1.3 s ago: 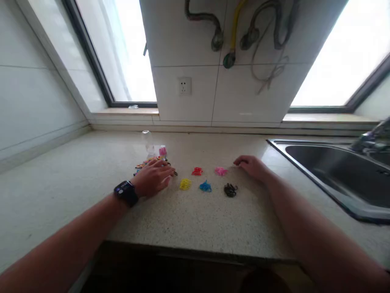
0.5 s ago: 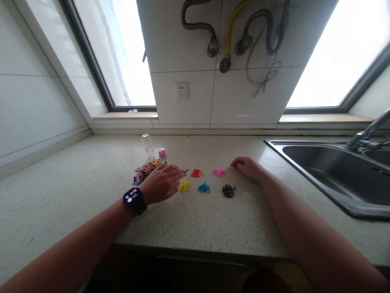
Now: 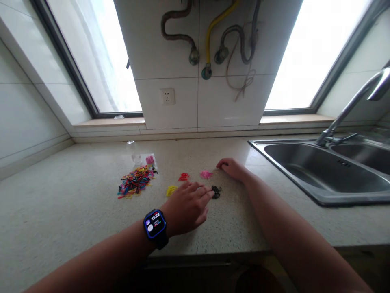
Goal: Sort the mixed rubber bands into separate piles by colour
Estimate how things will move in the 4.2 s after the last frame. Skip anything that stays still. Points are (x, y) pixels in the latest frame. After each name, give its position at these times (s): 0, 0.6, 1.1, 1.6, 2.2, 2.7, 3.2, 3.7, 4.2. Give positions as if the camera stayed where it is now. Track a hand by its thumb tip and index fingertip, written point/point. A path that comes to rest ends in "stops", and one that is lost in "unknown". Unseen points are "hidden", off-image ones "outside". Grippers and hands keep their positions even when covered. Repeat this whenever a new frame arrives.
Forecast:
left hand: (209, 210)/(216, 194) (218, 210)/(224, 194) (200, 264)/(213, 232) (196, 261)/(211, 230) (195, 260)/(209, 231) (195, 260)/(208, 231) (194, 256)/(206, 233) (193, 246)/(199, 238) (192, 246)/(198, 237)
right hand: (223, 166)/(217, 168) (223, 166)/(217, 168) (223, 167)/(217, 169) (223, 167)/(217, 169) (224, 167)/(218, 168) (223, 168)/(218, 169) (206, 159)/(200, 158) (158, 167)/(152, 168) (153, 170)/(153, 170)

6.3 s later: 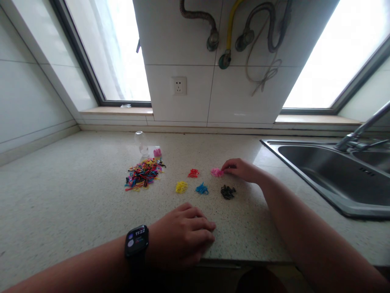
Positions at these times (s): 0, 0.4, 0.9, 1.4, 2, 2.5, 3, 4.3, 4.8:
yellow rubber band: hidden hidden hidden hidden hidden (138, 168) (178, 181) hidden hidden
left hand: (204, 251)/(216, 243) (204, 252)/(215, 243) (204, 254)/(214, 242) (182, 192)/(190, 191) (137, 167)/(137, 168) (139, 168)/(137, 170) (178, 178)/(175, 179) (203, 216)/(203, 217) (195, 241)/(195, 240)

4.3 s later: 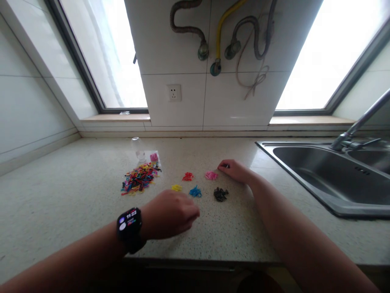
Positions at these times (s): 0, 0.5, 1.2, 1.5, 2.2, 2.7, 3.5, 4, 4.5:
left hand: (193, 217)/(194, 218) (186, 243)/(186, 242) (186, 245)/(192, 240) stops
right hand: (220, 169)/(218, 170) (220, 168)/(220, 170) (205, 159)/(202, 160) (167, 172)/(169, 171) (160, 175)/(163, 174) (161, 169)/(162, 169) (154, 170)/(157, 169) (155, 172)/(157, 172) (159, 174)/(160, 174)

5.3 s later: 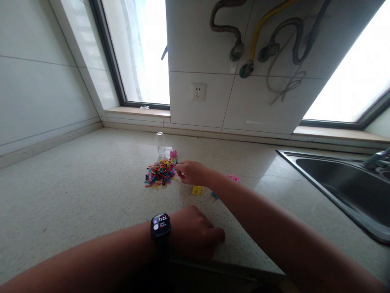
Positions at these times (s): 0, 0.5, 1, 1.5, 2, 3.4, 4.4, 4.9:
left hand: (214, 247)/(220, 241) (215, 247)/(221, 242) (215, 247)/(220, 241) (214, 248)/(221, 242) (214, 247)/(220, 242) (214, 248)/(222, 241) (202, 200)/(213, 191) (200, 198)/(205, 189)
right hand: (183, 177)/(180, 177) (183, 171)/(179, 173) (182, 170)/(176, 173) (179, 173)/(180, 174) (181, 172)/(173, 172) (202, 187)/(201, 188) (241, 170)/(238, 171) (240, 172)/(237, 173)

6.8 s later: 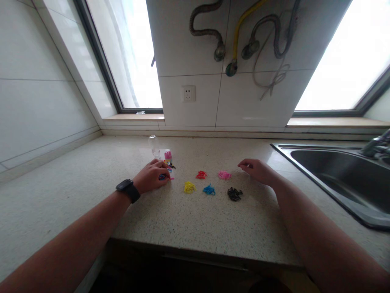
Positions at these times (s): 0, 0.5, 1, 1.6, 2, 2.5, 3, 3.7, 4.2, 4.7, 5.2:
pink rubber band: (172, 178) (174, 177) (209, 178) (224, 176) hidden hidden hidden hidden hidden hidden hidden
left hand: (169, 179)/(169, 179) (170, 176)/(172, 177) (206, 177)/(206, 177) (222, 177)/(223, 177) (207, 181)/(208, 181) (203, 237)/(205, 237) (200, 236)/(207, 236) stops
right hand: (241, 166)/(238, 168) (240, 166)/(238, 168) (239, 167)/(237, 169) (239, 168)/(236, 169) (239, 168)/(236, 169) (238, 169)/(235, 170) (238, 168)/(235, 170) (238, 169)/(235, 170) (237, 169)/(235, 170) (237, 169)/(235, 171) (202, 165)/(197, 164)

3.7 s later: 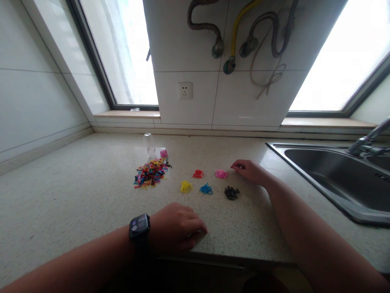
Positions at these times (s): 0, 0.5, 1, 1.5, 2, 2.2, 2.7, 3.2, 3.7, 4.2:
black rubber band: hidden hidden hidden hidden (169, 167) (170, 166) (175, 165) (170, 163) (171, 162) (209, 164)
right hand: (234, 168)/(232, 169) (234, 168)/(231, 169) (234, 168)/(232, 169) (199, 164)/(194, 162) (177, 174)/(170, 171) (178, 172)/(171, 171) (179, 166)/(176, 166) (172, 163)/(171, 163) (172, 162)/(170, 162) (212, 164)/(210, 164)

